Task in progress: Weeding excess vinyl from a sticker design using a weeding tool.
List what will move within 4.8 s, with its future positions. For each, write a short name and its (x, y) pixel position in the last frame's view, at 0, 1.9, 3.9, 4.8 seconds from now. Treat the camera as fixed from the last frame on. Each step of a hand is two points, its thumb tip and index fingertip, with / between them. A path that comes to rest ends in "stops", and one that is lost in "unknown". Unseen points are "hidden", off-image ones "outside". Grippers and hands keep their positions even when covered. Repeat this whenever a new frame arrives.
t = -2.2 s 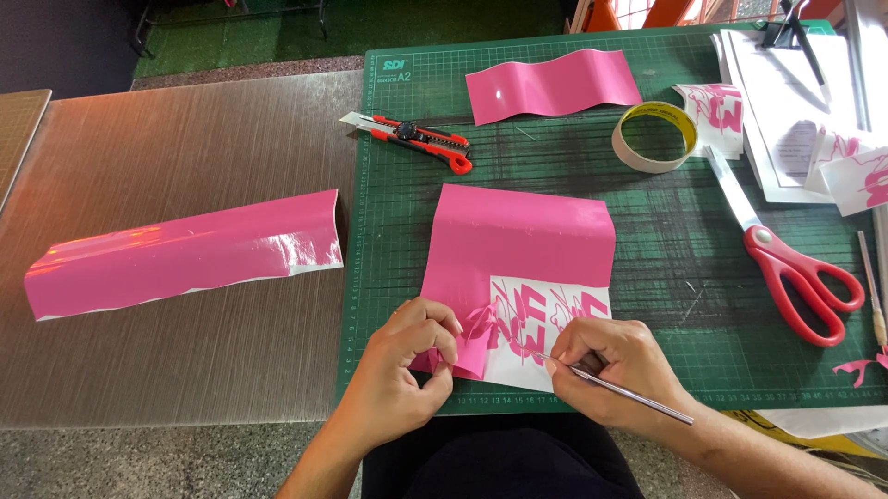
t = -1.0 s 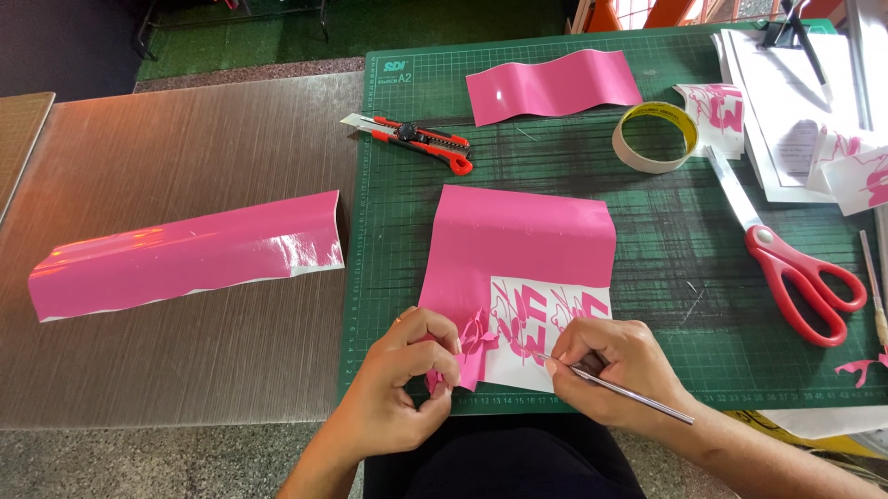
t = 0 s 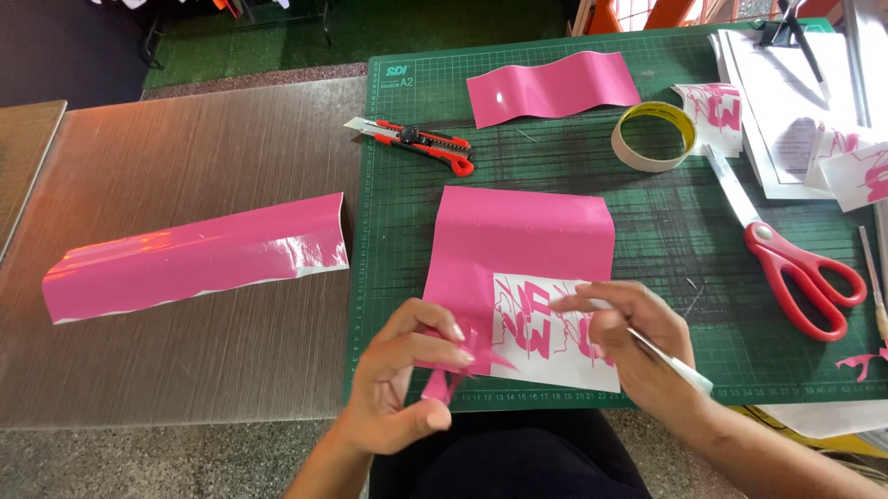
metal weeding tool: (649, 348) hidden hidden (584, 365)
left hand: (449, 424)/(468, 366) (397, 337)/(430, 283) (471, 339)/(494, 301) (477, 348)/(501, 306)

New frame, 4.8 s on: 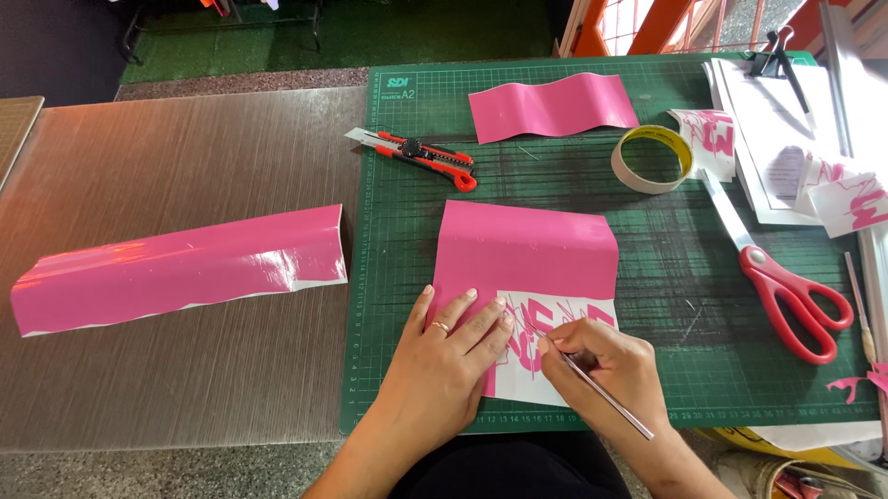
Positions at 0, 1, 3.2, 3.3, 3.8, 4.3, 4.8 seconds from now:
metal weeding tool: (592, 384) (598, 380) hidden hidden (615, 397) (695, 422) outside
left hand: (483, 365)/(508, 322) (485, 364)/(508, 326) (472, 366)/(509, 324) (472, 366)/(510, 324) (480, 365)/(507, 326) (479, 344)/(505, 306) (800, 406)/(844, 389)
right hand: (542, 348)/(562, 369) (540, 340)/(561, 365) (879, 415)/(843, 422) (852, 405)/(813, 413) (558, 360)/(574, 371) (656, 381)/(683, 404) outside

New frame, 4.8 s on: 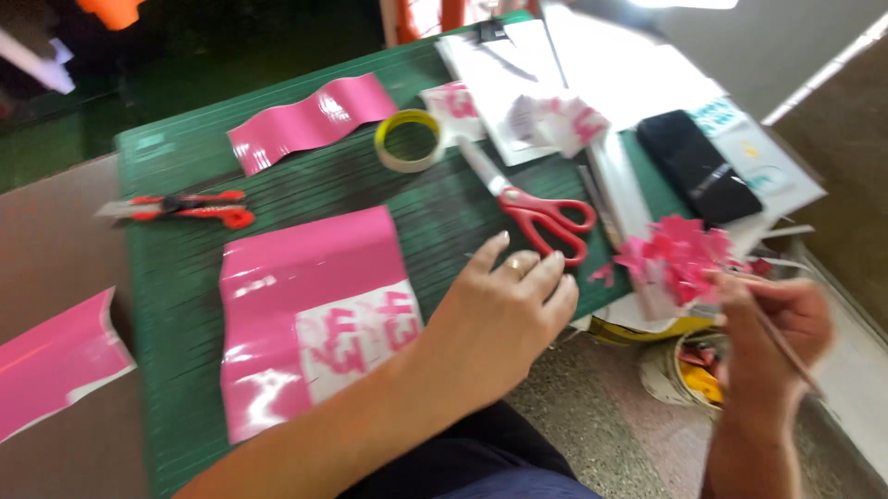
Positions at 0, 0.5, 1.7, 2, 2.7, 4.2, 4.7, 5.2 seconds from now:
metal weeding tool: (771, 334) (765, 340) (734, 340) (764, 352) (613, 362) (394, 361) (400, 361) (426, 329)
left hand: (542, 309)/(563, 282) (648, 244)/(678, 213) (653, 272)/(652, 273) (662, 262)/(653, 273) (293, 299)/(305, 247) (306, 346)/(323, 326) (304, 348)/(316, 320) (300, 345)/(324, 324)
right hand: (726, 276)/(746, 292) (711, 293)/(731, 303) (708, 297)/(714, 299) (726, 293)/(734, 304) (579, 335)/(596, 336) (353, 345)/(371, 359) (357, 347)/(380, 357) (374, 320)/(369, 316)

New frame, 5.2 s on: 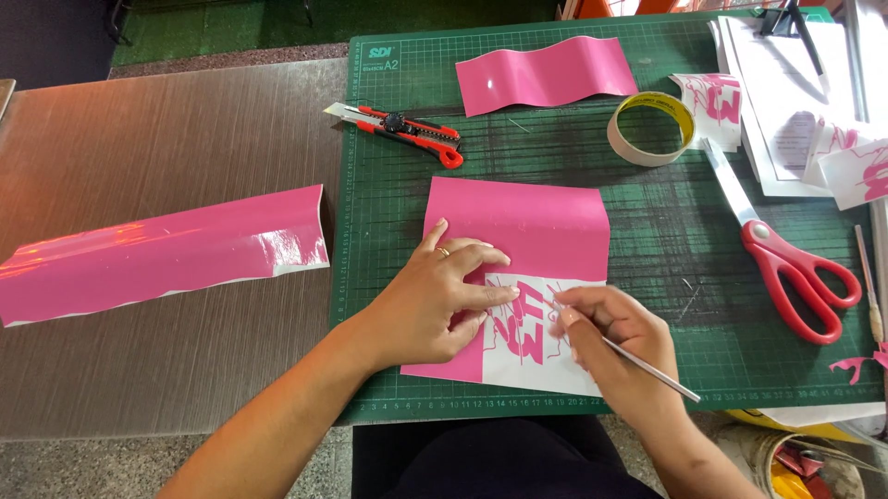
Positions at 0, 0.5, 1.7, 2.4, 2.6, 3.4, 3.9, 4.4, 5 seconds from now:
metal weeding tool: (624, 352) (624, 316) (620, 332) (626, 332) (635, 332) (621, 330) (641, 339) (624, 339) (635, 337)
left hand: (482, 312)/(514, 303) (483, 315)/(515, 303) (508, 317)/(506, 319) (505, 325)/(503, 328) (505, 325)/(503, 328) (503, 334)/(500, 341) (503, 337)/(500, 339) (502, 336)/(501, 341) (493, 319)/(492, 301)
right hand: (564, 318)/(558, 312) (565, 306)/(555, 313) (560, 322)/(544, 316) (566, 317)/(552, 313) (576, 318)/(561, 324) (564, 319)/(552, 328) (574, 328)/(560, 328) (559, 330)/(551, 331) (570, 330)/(564, 329)

